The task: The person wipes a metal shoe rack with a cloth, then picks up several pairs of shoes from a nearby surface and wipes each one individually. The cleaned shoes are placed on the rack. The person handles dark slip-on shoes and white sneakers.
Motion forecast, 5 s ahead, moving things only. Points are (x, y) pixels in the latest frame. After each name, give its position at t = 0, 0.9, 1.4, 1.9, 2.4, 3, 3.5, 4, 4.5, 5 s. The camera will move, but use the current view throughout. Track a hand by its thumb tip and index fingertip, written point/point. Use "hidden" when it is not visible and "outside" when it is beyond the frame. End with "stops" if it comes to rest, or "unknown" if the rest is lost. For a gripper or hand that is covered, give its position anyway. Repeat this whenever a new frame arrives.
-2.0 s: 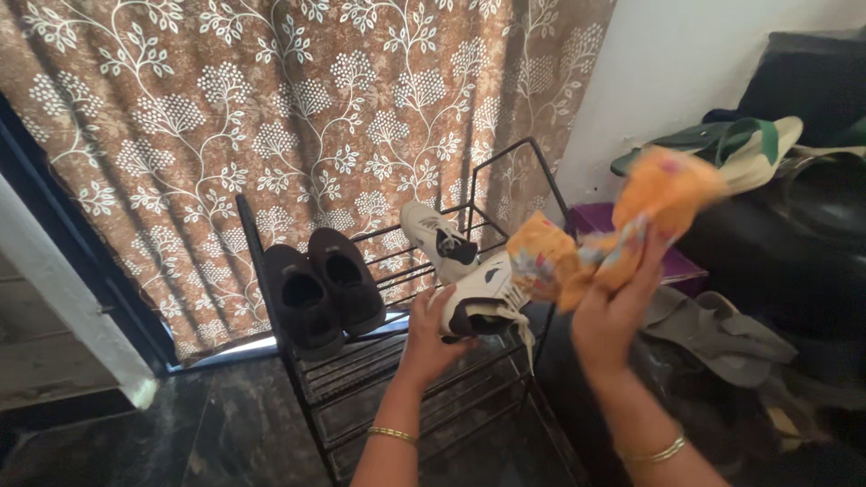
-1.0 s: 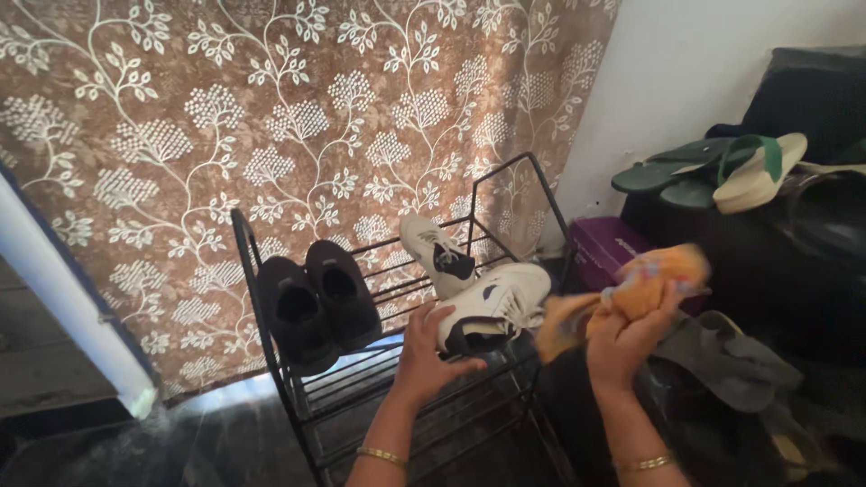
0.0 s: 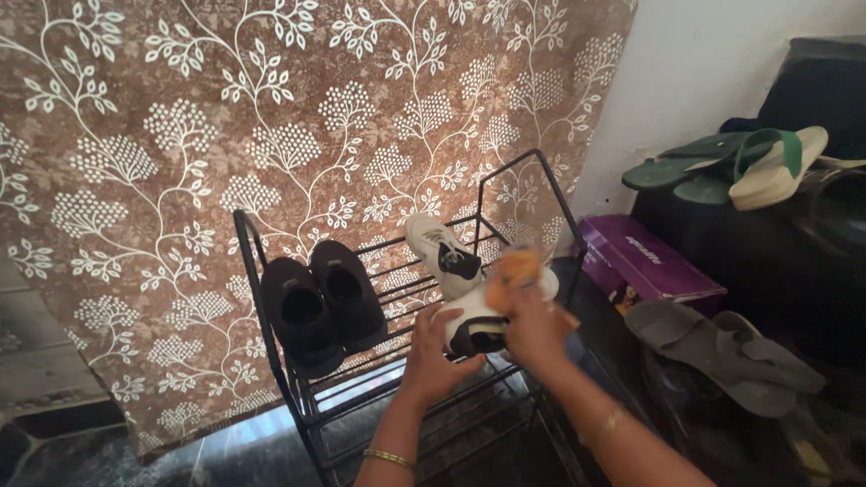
orange floral cloth: (520, 277) (507, 288) (519, 278) (554, 311) (488, 397) (493, 253) (489, 289) (491, 347) (487, 352) (488, 356)
white sneaker with black lining: (484, 314) (473, 323) (485, 317) (489, 315) (499, 306) (442, 217) (394, 280) stops
white sneaker with black lining: (442, 252) (442, 252) (442, 252) (442, 252) (442, 252) (442, 252) (442, 252) (433, 262) (434, 272) (435, 269)
left hand: (482, 359)/(458, 309) (480, 359)/(454, 306) (479, 364)/(463, 305) (476, 359)/(461, 305) (475, 360)/(475, 330) (449, 328)/(439, 299) (425, 357)/(408, 306) (427, 338)/(412, 291) (417, 340)/(416, 291) (415, 350)/(423, 293)
right hand: (522, 317)/(515, 288) (505, 331)/(493, 290) (518, 329)/(507, 304) (569, 324)/(549, 321) (503, 339)/(505, 346) (475, 263)/(486, 249) (504, 271)/(521, 260) (451, 298)/(461, 270) (448, 311)/(450, 289) (454, 316)/(453, 280)

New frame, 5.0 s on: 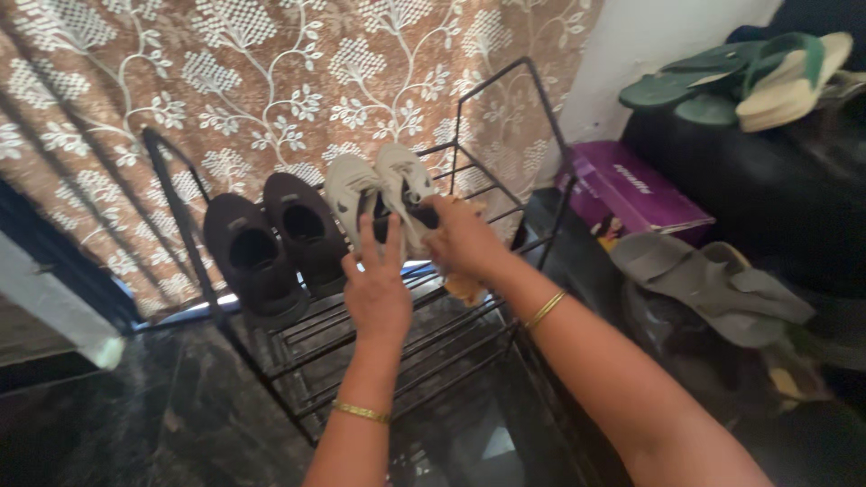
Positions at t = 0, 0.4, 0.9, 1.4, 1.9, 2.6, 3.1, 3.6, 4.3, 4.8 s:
orange floral cloth: (464, 284) (484, 260) (647, 269) (775, 270) (758, 279) hidden outside outside outside (775, 182)
white sneaker with black lining: (360, 200) (367, 201) (373, 217) stops
chunky white sneaker: hidden hidden outside outside outside outside outside outside outside (745, 193)
chunky white sneaker: hidden hidden hidden outside outside outside outside outside outside (771, 137)
left hand: (387, 277)/(395, 218) (425, 271)/(424, 224) (501, 320)/(518, 258) (704, 317)/(726, 243) (735, 295)/(775, 229) outside outside outside outside (738, 272)/(748, 219)
right hand: (428, 242)/(428, 205) (482, 243)/(489, 206) (652, 208)/(659, 197) (812, 202)/(838, 192) (800, 212)/(806, 194) unknown

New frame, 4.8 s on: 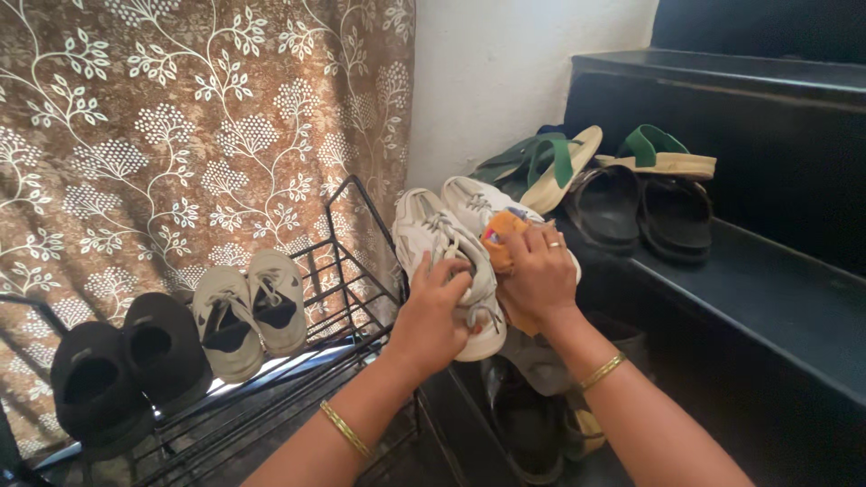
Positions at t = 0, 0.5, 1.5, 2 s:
orange floral cloth: (506, 250) (493, 270) (400, 288) (388, 318)
chunky white sneaker: (447, 268) (429, 274) (346, 258) (347, 313)
chunky white sneaker: (498, 219) (487, 231) (484, 274) (484, 274)
left hand: (478, 320)/(473, 282) (456, 342)/(464, 315) (375, 360)/(376, 326) (362, 365)/(337, 317)
right hand: (504, 267)/(506, 239) (485, 285)/(489, 263) (406, 266)/(405, 263) (393, 339)/(397, 316)

